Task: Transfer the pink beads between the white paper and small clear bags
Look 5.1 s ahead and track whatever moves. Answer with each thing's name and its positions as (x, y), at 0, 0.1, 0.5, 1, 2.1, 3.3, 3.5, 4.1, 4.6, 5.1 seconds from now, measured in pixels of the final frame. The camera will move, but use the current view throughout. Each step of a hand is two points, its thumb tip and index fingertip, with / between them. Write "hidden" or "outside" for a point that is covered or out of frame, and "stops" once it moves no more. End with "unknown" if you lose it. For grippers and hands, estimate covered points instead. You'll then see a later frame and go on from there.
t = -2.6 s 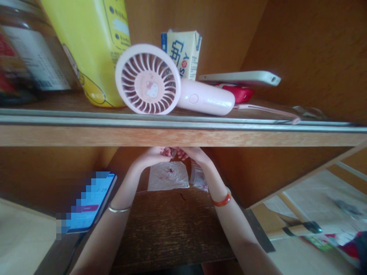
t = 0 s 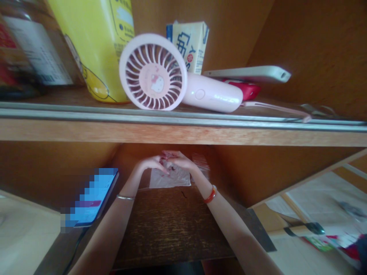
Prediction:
small clear zip bag: (166, 162) (166, 162) (166, 160) (167, 158) (168, 158) (169, 149) (170, 149) (171, 146) stops
left hand: (167, 173)/(170, 164) (167, 173)/(170, 164) (164, 164)/(164, 164) (163, 164)/(161, 165) (163, 163)/(163, 162) (168, 154)/(166, 156) (167, 152)/(166, 154) (166, 147)/(166, 148) (166, 145)/(165, 146) (169, 148)/(170, 147)

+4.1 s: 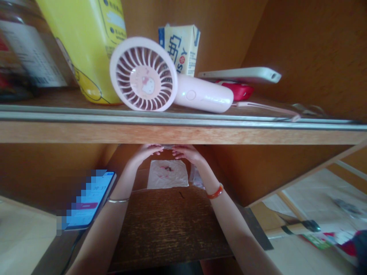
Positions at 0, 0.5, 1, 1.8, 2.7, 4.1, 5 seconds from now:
small clear zip bag: (169, 147) (168, 147) (168, 146) (168, 147) (168, 147) (159, 156) (140, 182)
left hand: (163, 148)/(164, 149) (164, 146)/(163, 146) (167, 149)/(167, 148) (169, 149)/(170, 150) (168, 147)/(169, 147) (163, 142)/(164, 142) (143, 167)/(141, 166)
right hand: (173, 149)/(172, 149) (174, 148)/(173, 147) (173, 149)/(170, 147) (171, 150)/(169, 149) (170, 149)/(168, 149) (159, 168)/(161, 172) (156, 176)/(153, 178)

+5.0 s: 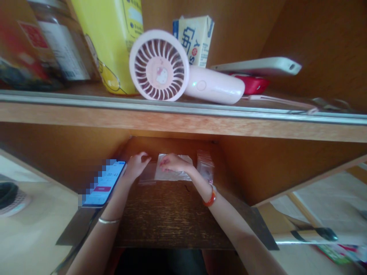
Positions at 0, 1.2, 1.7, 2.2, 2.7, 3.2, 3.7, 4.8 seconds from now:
small clear zip bag: (148, 173) (149, 173) (148, 171) (145, 170) (143, 168) (143, 168) (142, 168) (140, 170)
right hand: (163, 168)/(160, 170) (162, 176)/(156, 181) (159, 176)/(156, 181) (153, 185)/(146, 181) (153, 188)/(150, 177) (153, 187)/(147, 176) (152, 189)/(144, 179) (153, 179)/(148, 175)

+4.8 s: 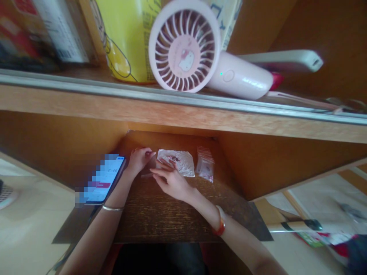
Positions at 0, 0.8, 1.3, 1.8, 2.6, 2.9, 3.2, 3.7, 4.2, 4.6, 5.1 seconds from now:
small clear zip bag: hidden (205, 165) (214, 163) (196, 151) (186, 148) (182, 147) stops
left hand: (154, 152)/(152, 156) (179, 155)/(178, 157) (198, 158)/(196, 160) (197, 147)/(191, 153) (190, 149)/(187, 154) (182, 141)/(181, 148) (190, 148)/(183, 149) (187, 145)/(182, 150) (183, 138)/(181, 144) (177, 140)/(181, 143) (178, 145)/(181, 142)
right hand: (155, 175)/(150, 171) (208, 161)/(209, 165) (217, 162)/(223, 167) (196, 154)/(190, 154) (185, 146)/(183, 150) (185, 143)/(181, 146) (182, 145)/(176, 147) (185, 141)/(181, 147) (183, 137)/(181, 142) (183, 138)/(181, 143) (181, 136)/(176, 144)

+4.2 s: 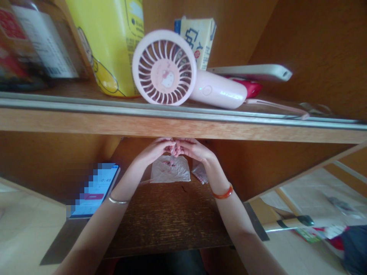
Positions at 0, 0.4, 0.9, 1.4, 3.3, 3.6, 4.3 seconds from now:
small clear zip bag: (174, 154) (174, 151) (175, 151) (179, 146) (170, 157) (171, 156) (173, 154)
left hand: (176, 143)/(174, 150) (171, 146)/(175, 149) (172, 151)/(176, 147) (176, 149)/(179, 149) unknown
right hand: (176, 143)/(174, 148) (177, 144)/(175, 149) (174, 142)/(171, 149) (181, 139)/(177, 142) (171, 160)/(167, 146) (171, 159)/(169, 147) (173, 157)/(171, 145)

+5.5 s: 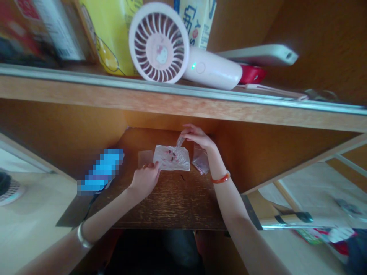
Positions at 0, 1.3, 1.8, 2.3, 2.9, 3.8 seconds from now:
small clear zip bag: (181, 141) (179, 138) (171, 139) (172, 149) (173, 159) (171, 163)
left hand: (158, 169)/(157, 169) (175, 147)/(175, 151) (170, 151)/(171, 154) (167, 160)/(167, 165) (166, 165)/(167, 170) (170, 171)/(171, 172)
right hand: (182, 136)/(182, 127) (183, 128)/(182, 130) (180, 128)/(177, 131) (176, 162)/(176, 166) (178, 168)/(177, 169) (171, 172)/(170, 172)

